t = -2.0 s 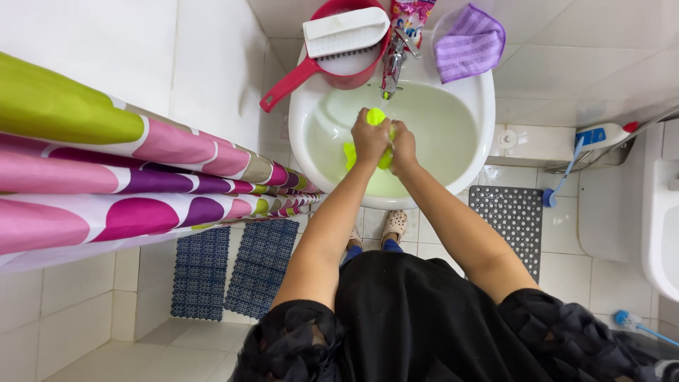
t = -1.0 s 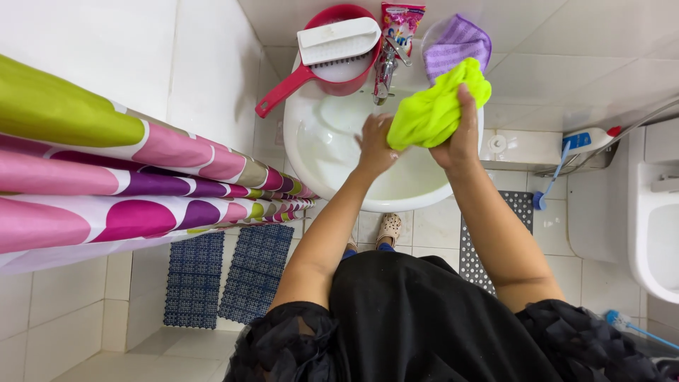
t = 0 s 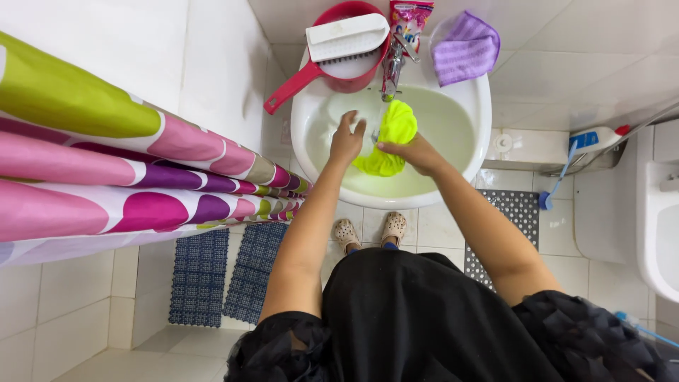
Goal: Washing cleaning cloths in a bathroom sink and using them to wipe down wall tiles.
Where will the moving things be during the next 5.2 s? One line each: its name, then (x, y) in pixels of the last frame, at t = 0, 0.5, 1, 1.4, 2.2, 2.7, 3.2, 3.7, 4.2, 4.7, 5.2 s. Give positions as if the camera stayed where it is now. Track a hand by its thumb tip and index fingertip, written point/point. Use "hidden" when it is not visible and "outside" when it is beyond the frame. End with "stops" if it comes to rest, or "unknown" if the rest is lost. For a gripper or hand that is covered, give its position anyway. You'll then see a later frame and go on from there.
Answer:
neon yellow-green cloth: (393, 138) (397, 143) (367, 146) (357, 120) (364, 126) (401, 121) (369, 125) (371, 134) (362, 121) (373, 127) (360, 128)
chrome sink faucet lever: (406, 47) (406, 47) (406, 47) (406, 47) (406, 47) (406, 47) (406, 47) (393, 47) (371, 34) stops
left hand: (364, 121)/(355, 112) (343, 126)/(347, 128) (321, 133)/(314, 122) (376, 145)/(368, 118) (391, 128)/(379, 115) (372, 116)/(358, 85) (331, 111)/(349, 98) (378, 125)/(374, 107) (368, 107)/(357, 98) (363, 113)/(365, 109) (357, 93)/(369, 107)
right hand: (381, 147)/(381, 129) (426, 142)/(422, 122) (400, 133)/(392, 130) (369, 114)/(376, 116) (390, 117)/(395, 120) (444, 91)/(433, 93) (397, 108)/(379, 109) (391, 76)/(407, 49) (395, 91)/(398, 76) (390, 109)/(378, 110) (358, 140)/(350, 141)

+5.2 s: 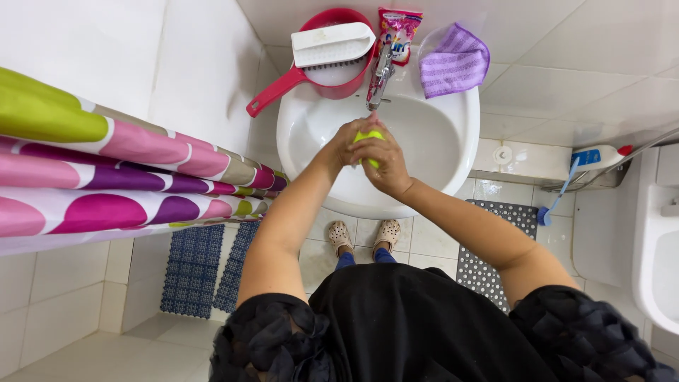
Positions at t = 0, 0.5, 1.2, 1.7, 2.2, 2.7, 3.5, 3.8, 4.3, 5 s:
neon yellow-green cloth: (369, 143) (370, 149) (395, 145) (417, 141) (516, 220) (627, 285) (638, 292) (629, 269) (606, 252) (598, 243)
left hand: (368, 109)/(379, 123) (398, 144)/(383, 152) (376, 147)/(376, 145) (411, 110)/(413, 125) (514, 204)/(510, 201) (607, 246)/(600, 240) (596, 238)/(591, 226) (656, 196)/(655, 196) (677, 244)/(662, 231) (634, 241)/(653, 244)
right hand: (367, 155)/(359, 156) (352, 185)/(353, 181) (339, 173)/(336, 172) (438, 136)/(437, 123) (535, 225)/(535, 219) outside outside outside (655, 258)/(667, 254) (651, 273)/(652, 264)

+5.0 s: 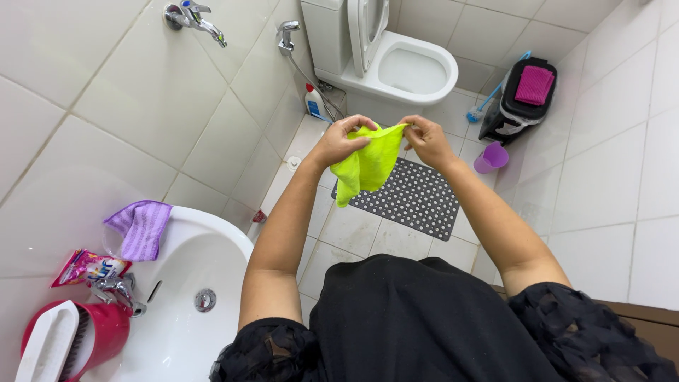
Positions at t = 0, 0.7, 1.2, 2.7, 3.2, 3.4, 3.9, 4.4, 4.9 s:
neon yellow-green cloth: (367, 159) (353, 163) (398, 140) (367, 155) (362, 161) (369, 155) (359, 166) (378, 146) (377, 164)
left hand: (366, 142)/(373, 130) (348, 130)/(353, 128) (358, 156)/(350, 149) (365, 124)/(366, 117) (351, 154)/(348, 154) (350, 152)/(349, 151) (346, 160)/(342, 149) (327, 140)/(326, 140) (354, 141)/(358, 137)
right hand: (402, 130)/(397, 126) (380, 138)/(372, 136) (431, 100)/(423, 96) (401, 130)/(389, 104) (369, 106)/(371, 108) (388, 91)/(392, 86) (363, 131)/(364, 129) (414, 104)/(411, 110) (384, 134)/(379, 128)

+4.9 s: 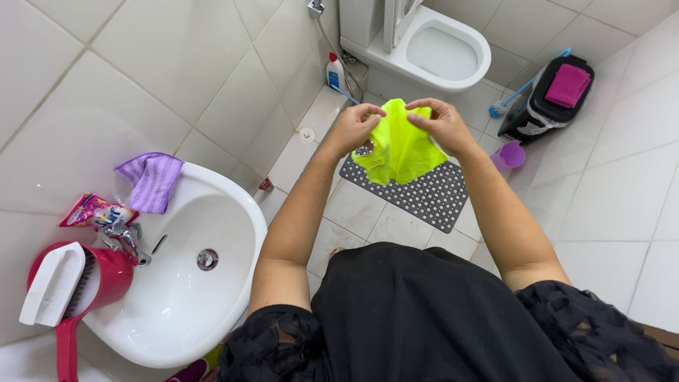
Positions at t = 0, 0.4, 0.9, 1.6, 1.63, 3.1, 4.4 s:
neon yellow-green cloth: (399, 145) (395, 127) (383, 143) (355, 127) (355, 128) (388, 120) (387, 114)
left hand: (379, 118)/(384, 115) (390, 119)/(393, 116) (396, 103)/(389, 104) (371, 84)/(356, 89) (372, 84)/(357, 89) (357, 127)/(348, 118) (388, 116)/(386, 108)
right hand: (411, 115)/(407, 109) (409, 115)/(399, 96) (406, 111)/(410, 106) (382, 142)/(378, 130) (376, 142)/(374, 129) (413, 80)/(414, 78) (389, 105)/(391, 92)

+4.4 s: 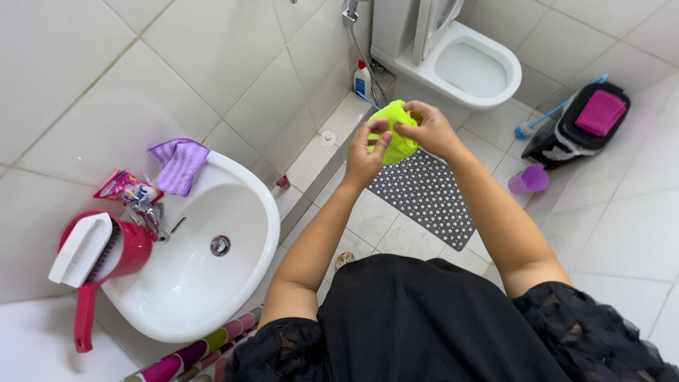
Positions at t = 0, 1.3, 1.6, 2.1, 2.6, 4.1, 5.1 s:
neon yellow-green cloth: (394, 132) outside outside outside outside outside outside
left hand: (393, 134)/(393, 126) (27, 10)/(35, 9) outside outside outside outside outside
right hand: (397, 123)/(400, 110) outside outside outside outside outside outside

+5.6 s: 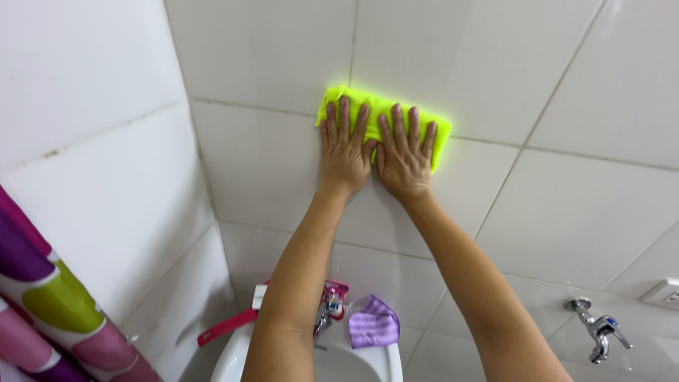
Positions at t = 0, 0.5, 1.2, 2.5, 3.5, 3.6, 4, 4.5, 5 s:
neon yellow-green cloth: (383, 127) (324, 211) (258, 92) (430, 211) (572, 178) (576, 195) (509, 303) (661, 233) (648, 288)
left hand: (374, 138)/(365, 106) (317, 220)/(305, 195) (250, 103)/(228, 74) (422, 229)/(416, 203) (565, 197)/(579, 159) (564, 216)/(584, 186) (483, 308)/(510, 298) (621, 241)/outside (631, 302)/outside
right hand: (380, 146)/(384, 117) (326, 229)/(318, 207) (254, 108)/(249, 79) (431, 228)/(429, 205) (571, 195)/(564, 174) (571, 217)/(574, 198) (496, 320)/(509, 302) (631, 249)/(669, 229) (617, 300)/(662, 296)

